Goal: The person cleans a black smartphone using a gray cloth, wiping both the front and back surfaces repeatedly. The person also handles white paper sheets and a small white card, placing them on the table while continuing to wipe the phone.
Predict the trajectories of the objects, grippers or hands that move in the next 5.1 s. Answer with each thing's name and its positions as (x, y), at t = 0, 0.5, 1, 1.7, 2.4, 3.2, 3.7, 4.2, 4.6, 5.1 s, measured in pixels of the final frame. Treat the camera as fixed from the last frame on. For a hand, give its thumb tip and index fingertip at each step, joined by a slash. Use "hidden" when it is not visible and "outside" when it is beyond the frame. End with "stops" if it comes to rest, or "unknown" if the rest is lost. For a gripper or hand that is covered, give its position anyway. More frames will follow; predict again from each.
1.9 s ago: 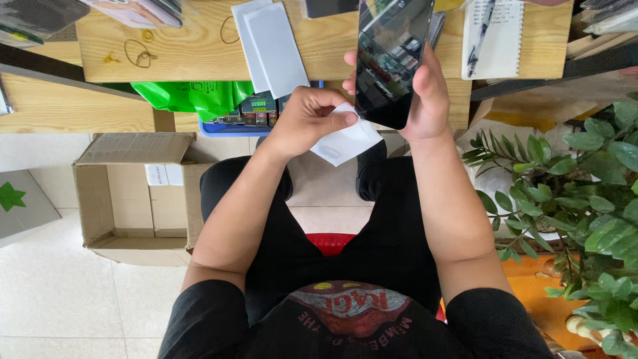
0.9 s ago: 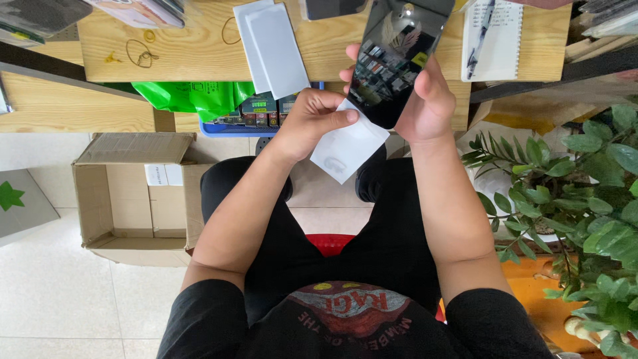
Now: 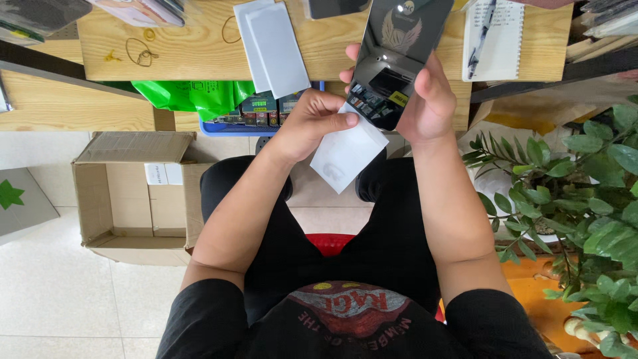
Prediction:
glossy black screen protector: (398, 56) (399, 52) (393, 54) (390, 58) (366, 66) hidden hidden hidden hidden hidden
plain white paper sleeve: (349, 150) (350, 143) (351, 139) (354, 130) (346, 117) (335, 110) (328, 99) (355, 50) (336, 45) (341, 43)
white sleeve with handwritten label: (278, 50) (278, 50) (278, 50) (278, 50) (278, 50) (278, 50) (278, 50) (278, 50) (272, 43) (267, 40)
left hand: (357, 120)/(355, 128) (354, 109)/(350, 120) (350, 106)/(346, 117) (344, 95)/(340, 92) (334, 82)/(330, 83) (323, 73)/(318, 75) (307, 58)/(307, 63) (332, 85)/(313, 52) (303, 94)/(286, 53) (280, 89)/(283, 51)
right hand: (421, 76)/(379, 35) (415, 80)/(384, 26) (407, 90)/(378, 32) (404, 97)/(363, 55) (390, 73)/(370, 42) (349, 84)/(347, 69) (338, 97)/(333, 77) (365, 61)/(364, 55) (365, 48)/(366, 22) (345, 84)/(341, 69)

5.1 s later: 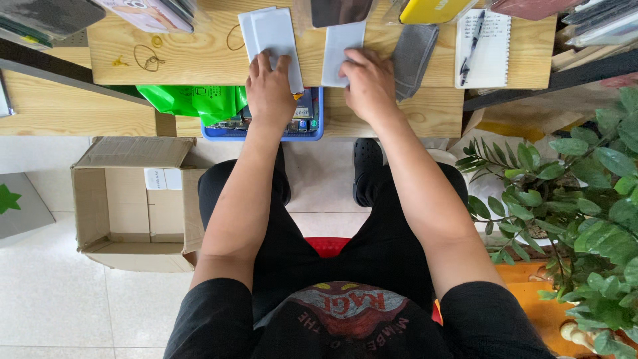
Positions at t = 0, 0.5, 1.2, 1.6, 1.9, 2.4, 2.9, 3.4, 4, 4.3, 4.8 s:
plain white paper sleeve: (342, 50) (340, 50) (357, 46) stops
white sleeve with handwritten label: (274, 46) (274, 46) (253, 26) (320, 62) (340, 69) (323, 82) (316, 86) (328, 77) (302, 95) (304, 94) (289, 88)
black screen protector with wing logo: hidden hidden hidden hidden hidden hidden hidden hidden hidden (288, 43) (277, 29)
left hand: (282, 95)/(285, 59) (282, 97)/(287, 59) (247, 59)/(249, 48) (318, 102)/(312, 84) (386, 170)/(382, 170) outside outside/(382, 358) (335, 305)/(335, 303) (253, 65)/(310, 37) (253, 62)/(332, 71) (241, 56)/(320, 66)
right hand: (344, 90)/(340, 77) (359, 91)/(345, 79) (321, 87)/(323, 77) (322, 66)/(320, 73) (344, 73)/(339, 72) (330, 88)/(321, 82) (325, 95)/(318, 92) (334, 93)/(323, 83) (309, 127)/(309, 126) (310, 137)/(311, 121) (310, 141)/(312, 137)

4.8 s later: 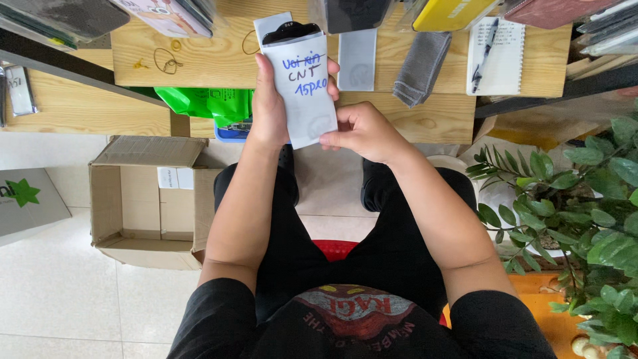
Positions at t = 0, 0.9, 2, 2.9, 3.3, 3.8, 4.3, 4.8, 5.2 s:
white sleeve with handwritten label: (303, 90) (353, 135) (366, 159) (345, 177) (342, 173) (328, 167) (310, 147) (307, 150) (320, 162)
black screen protector with wing logo: (292, 33) (375, 91) (449, 78) (358, 123) (349, 120) (341, 112) (297, 80) (303, 85) (337, 110)
left hand: (257, 58)/(333, 70) (345, 96)/(385, 107) (379, 136)/(402, 148) (332, 88)/(385, 98) (317, 88)/(374, 73) (315, 76)/(363, 66) (262, 47)/(306, 24) (265, 51)/(299, 20) (315, 72)/(361, 80)
right hand: (321, 143)/(322, 139) (389, 84)/(383, 84) (535, 39)/(483, 27) (414, 76)/(366, 61) (417, 50)/(402, 79) (367, 124)/(354, 61) (321, 161)/(295, 116) (313, 171)/(285, 131) (360, 118)/(347, 59)

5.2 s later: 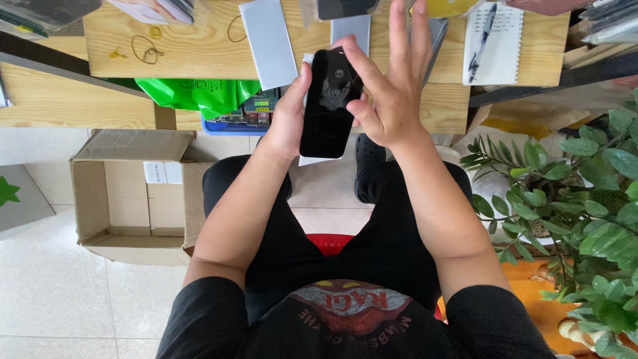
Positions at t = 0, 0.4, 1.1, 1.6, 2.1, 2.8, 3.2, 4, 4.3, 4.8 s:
white sleeve with handwritten label: (313, 160) (316, 159) (305, 157) (292, 151) (280, 146) (304, 157) (305, 54) (324, 128) (309, 104) (312, 105)
black screen protector with wing logo: (330, 104) (333, 101) (312, 90) (276, 73) (276, 76) (324, 103) (328, 105) (289, 82) (275, 74) (270, 71)
left hand: (306, 64)/(355, 72) (297, 67)/(351, 43) (279, 53)/(316, 20) (230, 36)/(258, 7) (231, 35)/(263, 8) (296, 57)/(343, 33) (304, 59)/(347, 45) (256, 40)/(285, 14) (240, 35)/(262, 10) (228, 38)/(243, 10)
right hand: (354, 113)/(340, 49) (324, 125)/(316, 60) (305, 149)/(286, 92) (293, 182)/(264, 139) (302, 177)/(273, 131) (339, 114)/(336, 54) (355, 97)/(352, 34) (335, 147)/(306, 93) (329, 164)/(301, 115) (331, 167)/(305, 120)

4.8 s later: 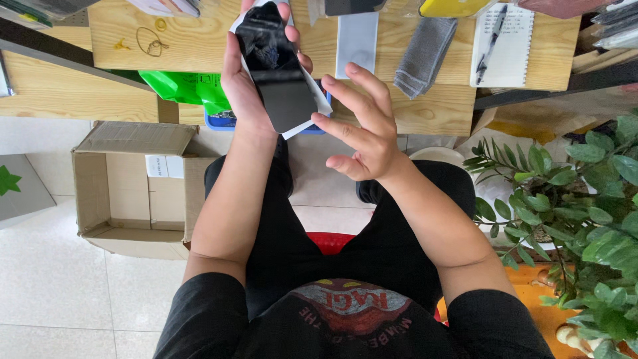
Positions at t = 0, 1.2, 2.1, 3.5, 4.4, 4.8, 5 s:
white sleeve with handwritten label: (317, 103) (316, 115) (302, 115) (339, 88) (330, 89) (281, 70) (298, 75)
black screen protector with wing logo: (276, 68) (300, 79) (298, 78) (348, 91) (377, 94) (392, 95) (391, 97)
left hand: (235, 33)/(250, 4) (249, 50)/(275, 47) (241, 44)/(265, 36) (361, 110)/(333, 33) (330, 79)/(333, 37) (277, 56)/(273, 11) (295, 60)/(297, 25)
right hand: (336, 168)/(311, 119) (325, 156)/(300, 109) (327, 160)/(301, 114) (392, 74)/(356, 47) (401, 54)/(369, 30) (440, 53)/(386, 22) (437, 56)/(383, 27)

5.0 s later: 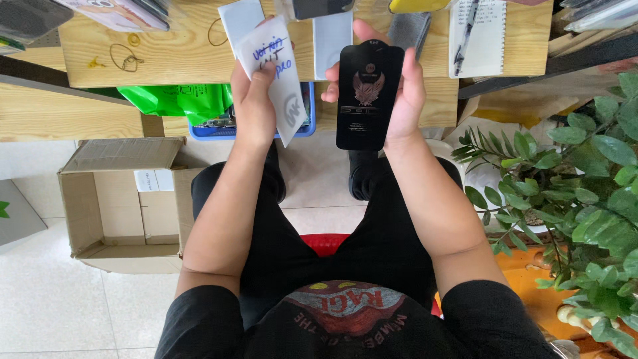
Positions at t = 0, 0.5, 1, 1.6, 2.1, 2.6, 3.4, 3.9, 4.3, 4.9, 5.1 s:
white sleeve with handwritten label: (274, 80) (292, 85) (297, 89) (300, 90) (300, 91) (301, 91) (303, 91) (320, 81) (315, 156) (305, 157) (308, 155)
black screen protector with wing logo: (368, 95) (366, 91) (367, 94) (366, 92) (364, 91) (362, 91) (359, 90) (331, 71) (305, 92) (302, 94) (310, 92)
folded gray cloth: (410, 32) (410, 32) (410, 32) (410, 32) (410, 32) (410, 32) (410, 32) (410, 32) (401, 56) (358, 84) (378, 66)
left hand: (270, 65)/(269, 29) (289, 72)/(290, 33) (294, 73)/(300, 41) (298, 70)/(302, 42) (298, 70)/(301, 39) (301, 70)/(295, 29) (306, 80)/(298, 30) (331, 94)/(324, 43) (281, 73)/(295, 30) (261, 66)/(300, 23) (274, 64)/(312, 27)
right hand: (409, 51)/(354, 25) (409, 47)/(355, 30) (410, 50)/(354, 31) (409, 47)/(352, 30) (407, 46)/(351, 31) (405, 43)/(349, 32) (402, 55)/(349, 32) (343, 68)/(356, 26) (409, 39)/(420, 53) (370, 78)/(371, 62) (383, 54)/(398, 42)

